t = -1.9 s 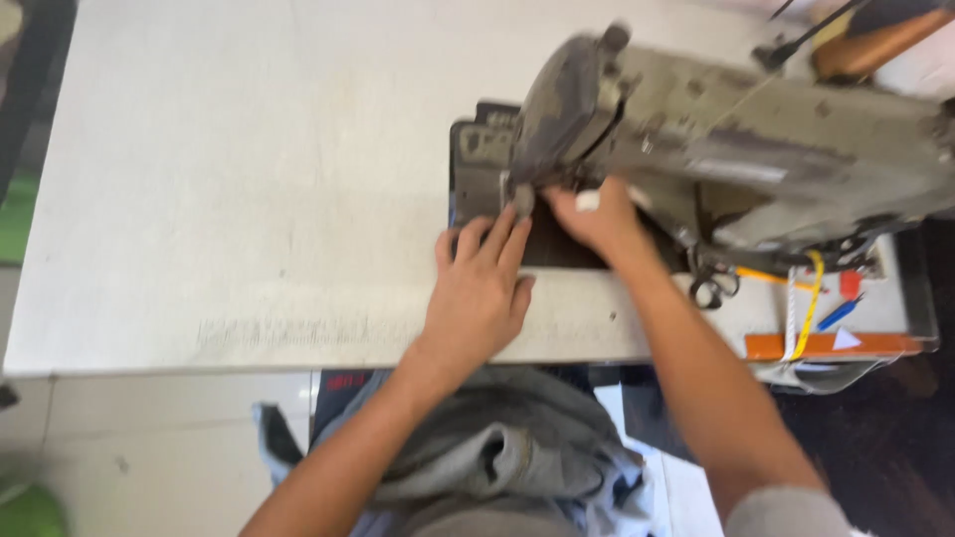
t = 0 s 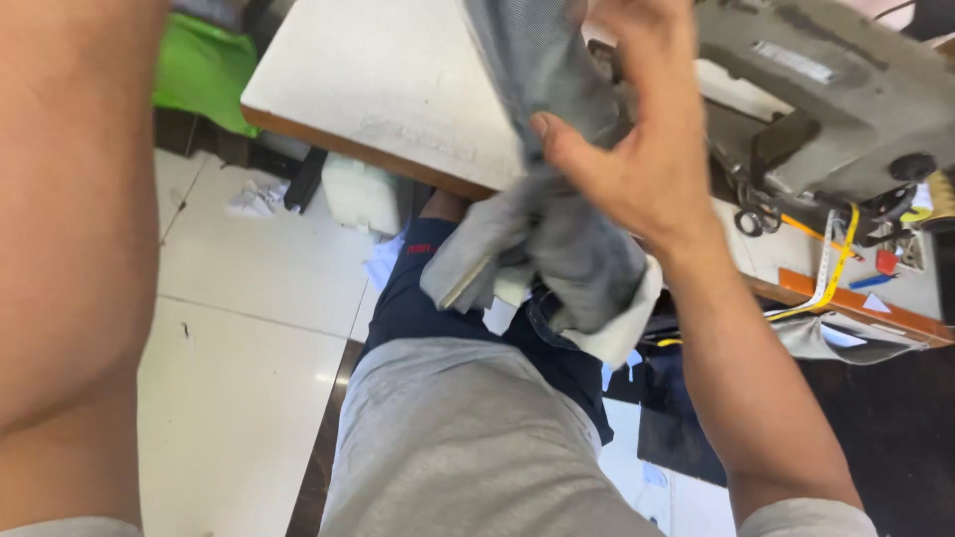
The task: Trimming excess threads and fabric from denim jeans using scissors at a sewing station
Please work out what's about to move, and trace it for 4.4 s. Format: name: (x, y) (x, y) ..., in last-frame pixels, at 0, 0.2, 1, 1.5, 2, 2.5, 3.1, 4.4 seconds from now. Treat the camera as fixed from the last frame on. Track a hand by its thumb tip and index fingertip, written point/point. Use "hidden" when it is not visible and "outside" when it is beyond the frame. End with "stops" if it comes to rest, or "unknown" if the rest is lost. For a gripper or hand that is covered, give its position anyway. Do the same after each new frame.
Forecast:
inside-out denim jeans: (555, 201) (541, 211) (504, 236) (516, 221) (475, 181) (498, 160) (482, 201) (484, 246)
right hand: (544, 128)/(575, 36) (521, 164)/(543, 62) (553, 352)/(568, 368) (532, 168)/(552, 150) (539, 251)/(539, 250) (555, 227)/(544, 219) (495, 278)/(513, 290) (547, 148)/(578, 124)

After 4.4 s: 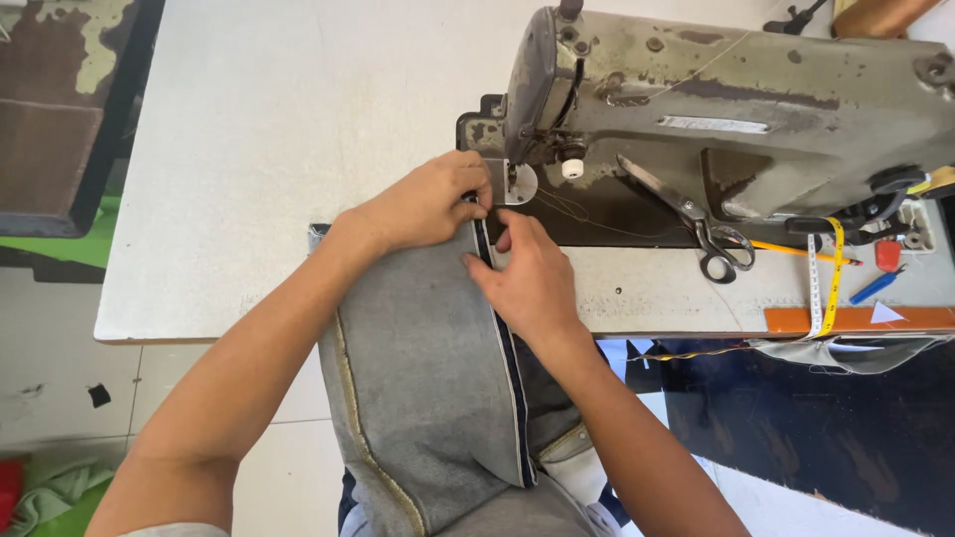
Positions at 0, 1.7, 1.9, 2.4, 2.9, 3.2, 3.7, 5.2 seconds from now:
inside-out denim jeans: (433, 388) (384, 401) (441, 374) (448, 360) (452, 329) (456, 327) (472, 321) (473, 329)
left hand: (491, 218)/(482, 210) (408, 165)/(410, 174) (538, 229)/(516, 215) (494, 219)/(485, 205) (490, 209)/(482, 205) (489, 219)/(496, 206) (517, 236)/(510, 193) (531, 244)/(499, 216)
right hand: (468, 263)/(497, 220) (432, 412)/(463, 432) (525, 404)/(527, 413) (493, 271)/(513, 223) (497, 272)/(520, 215) (500, 271)/(519, 214) (531, 204)/(535, 171) (615, 326)/(610, 324)

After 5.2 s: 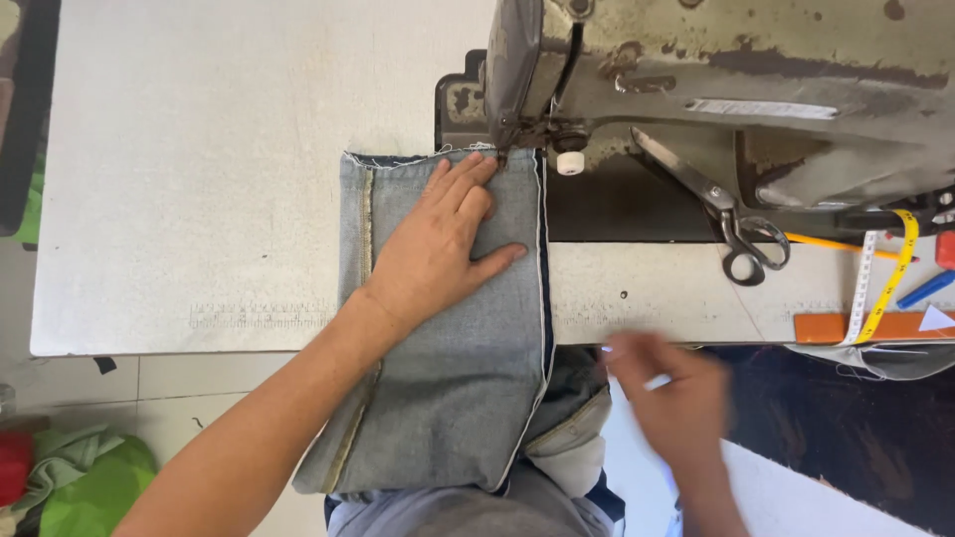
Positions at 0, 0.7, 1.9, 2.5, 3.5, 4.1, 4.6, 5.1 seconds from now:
inside-out denim jeans: (455, 351) (441, 354) (427, 314) (413, 337) (422, 314) (415, 309) (403, 305) (402, 293)
left hand: (523, 250)/(486, 217) (535, 331)/(493, 234) (527, 245)/(484, 128) (289, 414)/(280, 464) (516, 333)/(483, 224) (519, 277)/(495, 169) (504, 346)/(493, 265) (503, 300)/(488, 216)
right hand: (619, 344)/(614, 339) (515, 438)/(513, 447) (487, 388)/(488, 400) (490, 467)/(490, 485) (487, 446)/(489, 468) (482, 358)/(496, 387) (481, 402)/(481, 396) (482, 375)/(485, 364)

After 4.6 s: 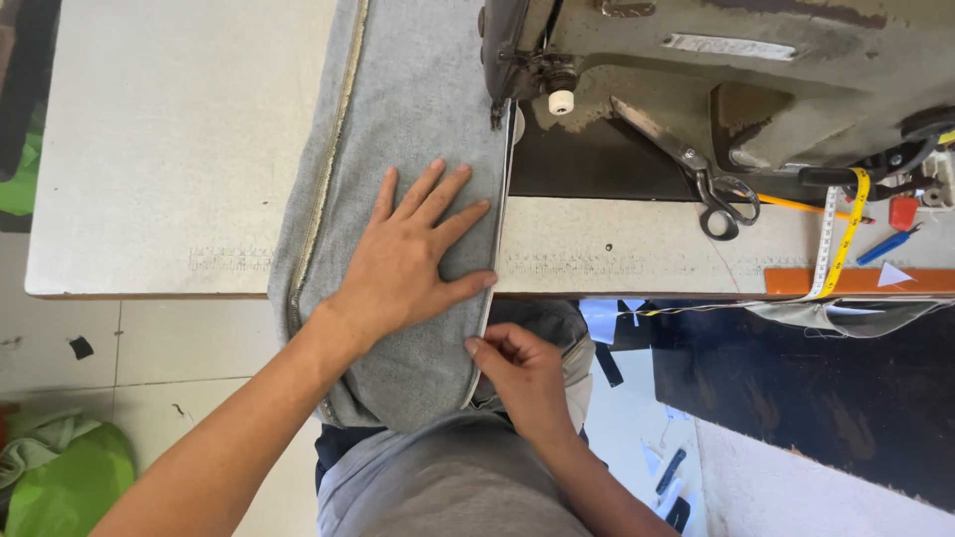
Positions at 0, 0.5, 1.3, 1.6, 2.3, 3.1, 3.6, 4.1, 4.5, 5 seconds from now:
inside-out denim jeans: (400, 246) (400, 230) (398, 237) (403, 226) (406, 201) (409, 199) (420, 190) (397, 180) (319, 206) (287, 236)
metal tailor scissors: (692, 161) (692, 161) (692, 161) (692, 161) (692, 161) (692, 161) (692, 161) (692, 161) (682, 172) (466, 310)
left hand: (497, 282)/(487, 205) (496, 238)/(483, 159) (496, 253)/(470, 146) (493, 230)/(468, 118) (499, 155)/(468, 52) (507, 155)/(470, 50) (477, 49)/outside (436, 72)/(427, 8) (349, 138)/(307, 71) (362, 197)/(325, 122)
right hand: (473, 345)/(473, 340) (476, 311)/(478, 302) (482, 314)/(478, 308) (664, 226)/(667, 217) (725, 200)/(773, 153) unknown

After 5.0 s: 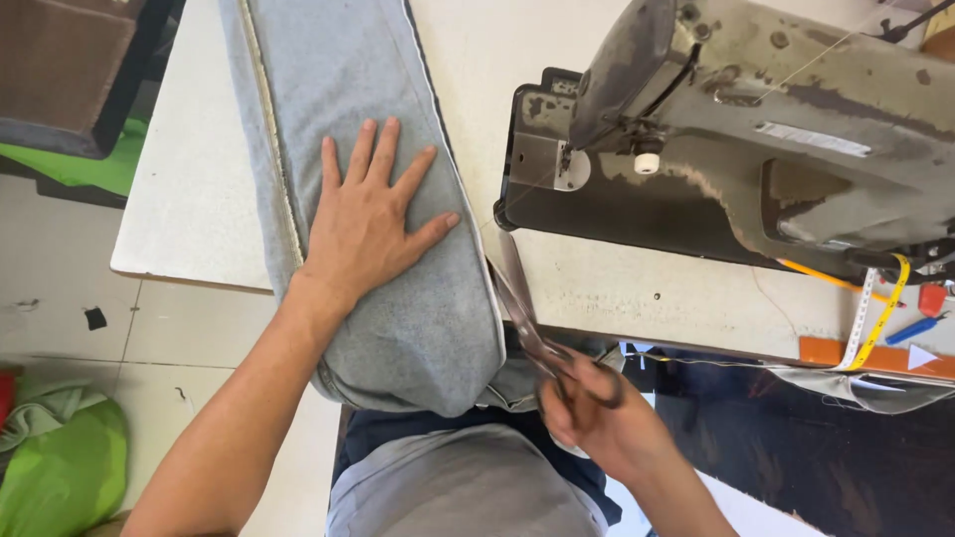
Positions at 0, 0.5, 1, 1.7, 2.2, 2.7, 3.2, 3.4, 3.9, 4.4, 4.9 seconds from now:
inside-out denim jeans: (380, 246) (385, 262) (394, 237) (379, 220) (391, 268) (388, 251) (387, 250) (390, 259) (398, 274) (403, 295) (401, 314)
metal tailor scissors: (534, 337) (582, 387) (526, 324) (525, 315) (532, 363) (521, 355) (528, 347) (523, 347) (528, 338) (526, 346) (524, 358)
left hand: (456, 219)/(432, 147) (471, 265)/(452, 240) (480, 178)/(454, 164) (459, 248)/(470, 169) (488, 254)/(477, 197) (476, 235)/(466, 186) (465, 286)/(464, 197) (472, 311)/(469, 212) (464, 251)/(459, 154) (468, 244)/(466, 165) (470, 310)/(462, 203)
right hand: (581, 365)/(531, 345) (570, 452)/(615, 457) (505, 391)/(541, 396) (500, 376)/(538, 385) (509, 443)/(569, 437) (500, 415)/(544, 435) (505, 408)/(544, 427) (496, 403)/(535, 419) (500, 402)/(542, 419) (500, 410)/(545, 425) (498, 423)/(532, 437)

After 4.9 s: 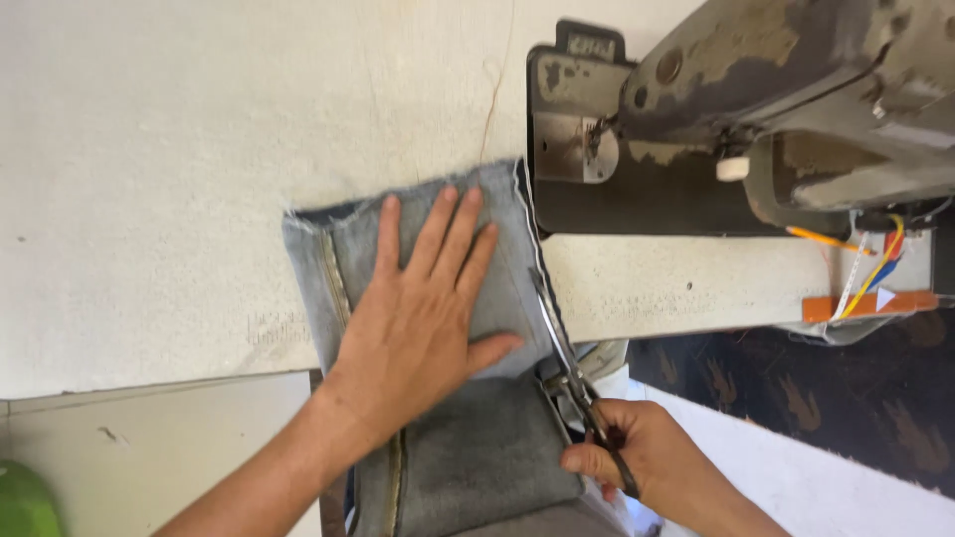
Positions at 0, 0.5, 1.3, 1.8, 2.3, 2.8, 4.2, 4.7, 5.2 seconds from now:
inside-out denim jeans: (448, 373) (454, 381) (457, 391) (454, 428) (461, 429) hidden hidden (405, 204) (353, 128)
metal tailor scissors: (575, 380) (567, 352) (548, 289) (608, 320) (620, 294) (750, 237) hidden outside outside
left hand: (527, 352)/(499, 223) (513, 321)/(489, 243) (518, 328)/(497, 251) (453, 357)/(495, 334) (450, 364)/(500, 347) unknown
right hand: (560, 456)/(594, 460) (550, 423)/(588, 433) (532, 353)/(574, 373) (645, 396)/(672, 375) (640, 367)/(696, 353) (736, 296)/(806, 317) unknown

